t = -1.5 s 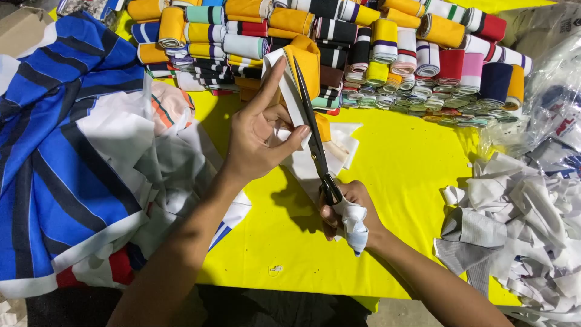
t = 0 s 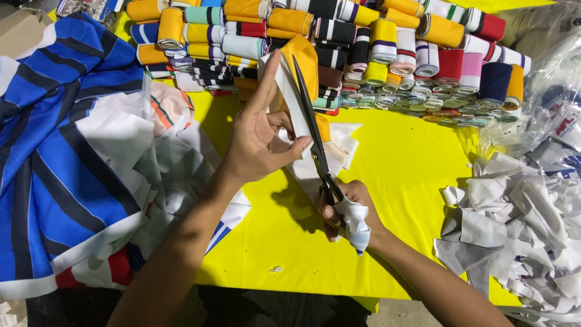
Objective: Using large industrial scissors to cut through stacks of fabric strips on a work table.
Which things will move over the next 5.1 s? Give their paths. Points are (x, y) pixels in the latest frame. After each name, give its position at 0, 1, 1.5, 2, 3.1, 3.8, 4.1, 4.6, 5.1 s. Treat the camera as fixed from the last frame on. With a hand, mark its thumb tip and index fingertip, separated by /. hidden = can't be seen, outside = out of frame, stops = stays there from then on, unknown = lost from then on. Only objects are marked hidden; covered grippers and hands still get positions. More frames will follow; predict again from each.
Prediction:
left hand: (310, 141)/(274, 59) (310, 139)/(277, 55) (308, 138)/(274, 54) (280, 99)/(266, 58) (293, 128)/(267, 54) (293, 130)/(269, 52) (293, 130)/(270, 51) (293, 129)/(269, 50) (270, 96)/(260, 58)
right hand: (320, 209)/(329, 218) (314, 208)/(328, 217) (312, 205)/(328, 217) (310, 210)/(323, 220) (316, 215)/(327, 221) (310, 213)/(324, 220) stops

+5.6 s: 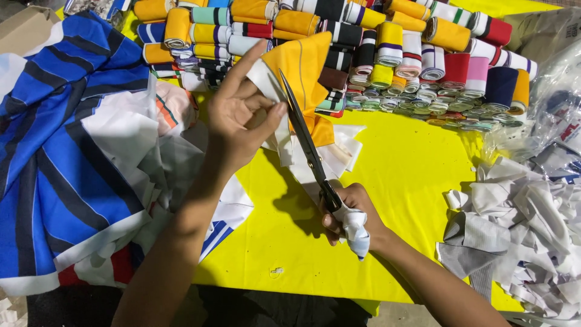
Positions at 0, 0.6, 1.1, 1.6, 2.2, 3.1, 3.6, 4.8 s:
orange fabric piece with white edge: (294, 92) (297, 102) (297, 106) (297, 103) (298, 103) (302, 100) stops
left hand: (286, 106)/(262, 47) (291, 134)/(279, 46) (278, 95)/(248, 60) (296, 108)/(267, 58) (293, 107)/(269, 59) (299, 121)/(277, 59) (302, 125)/(274, 59) (306, 129)/(274, 58)
right hand: (317, 219)/(329, 223) (317, 226)/(329, 224) (325, 215)/(331, 220) (321, 215)/(332, 223) (322, 214)/(331, 221) (327, 217)/(331, 224) (332, 219)/(329, 220) (322, 219)/(330, 223)

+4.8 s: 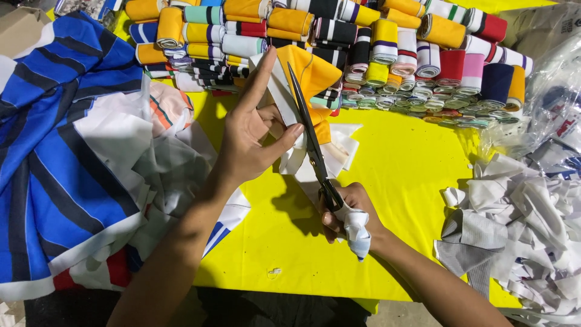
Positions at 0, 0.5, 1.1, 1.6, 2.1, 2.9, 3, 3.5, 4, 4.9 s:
left hand: (302, 128)/(269, 56) (301, 132)/(272, 58) (304, 133)/(272, 58) (309, 137)/(274, 58) (312, 140)/(274, 57) (312, 142)/(275, 56) (313, 142)/(274, 55) (312, 144)/(275, 55) (312, 142)/(275, 55) (282, 96)/(259, 59)
right hand: (320, 218)/(327, 222) (327, 220)/(330, 222) (319, 214)/(329, 222) (327, 219)/(330, 220) (320, 215)/(329, 221) (324, 214)/(328, 219) (323, 214)/(330, 220) (318, 211)/(331, 220) (313, 208)/(331, 219) (311, 208)/(329, 218)

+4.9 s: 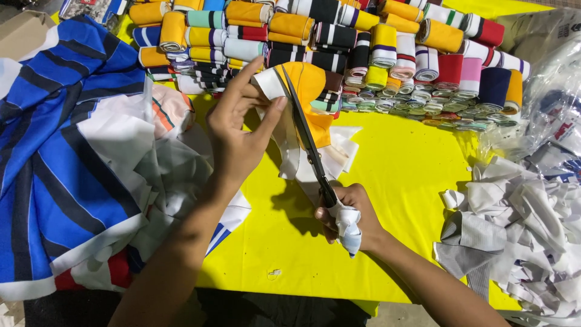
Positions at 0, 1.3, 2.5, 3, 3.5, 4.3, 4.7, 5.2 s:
left hand: (281, 101)/(259, 64) (286, 109)/(260, 61) (307, 135)/(279, 70) (306, 135)/(278, 69) (308, 140)/(279, 69) (310, 144)/(280, 72) (299, 128)/(275, 73) (276, 104)/(269, 63)
right hand: (310, 211)/(328, 221) (319, 217)/(330, 224) (326, 220)/(332, 224) (321, 218)/(330, 223) (327, 219)/(332, 224) (320, 216)/(330, 223) (315, 213)/(332, 220) (307, 217)/(327, 224)

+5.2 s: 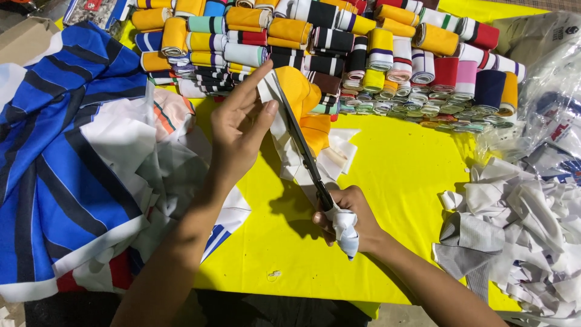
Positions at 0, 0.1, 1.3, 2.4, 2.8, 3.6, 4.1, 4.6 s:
left hand: (275, 107)/(269, 67) (276, 108)/(269, 65) (301, 140)/(266, 62) (301, 140)/(269, 62) (301, 140)/(267, 61) (302, 139)/(268, 60) (296, 134)/(265, 60) (282, 107)/(268, 67)

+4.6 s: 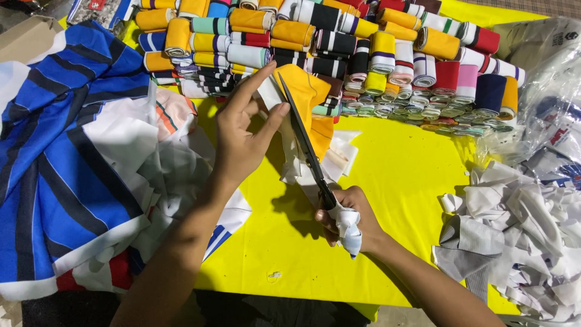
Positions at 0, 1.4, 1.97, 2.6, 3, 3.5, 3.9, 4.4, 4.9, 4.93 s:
left hand: (285, 109)/(271, 69) (296, 142)/(261, 63) (302, 142)/(269, 57) stops
right hand: (310, 214)/(325, 225) (321, 230)/(326, 230) (333, 227)/(328, 227) (324, 226)/(329, 226) (319, 221)/(330, 223) (313, 218)/(330, 224) stops

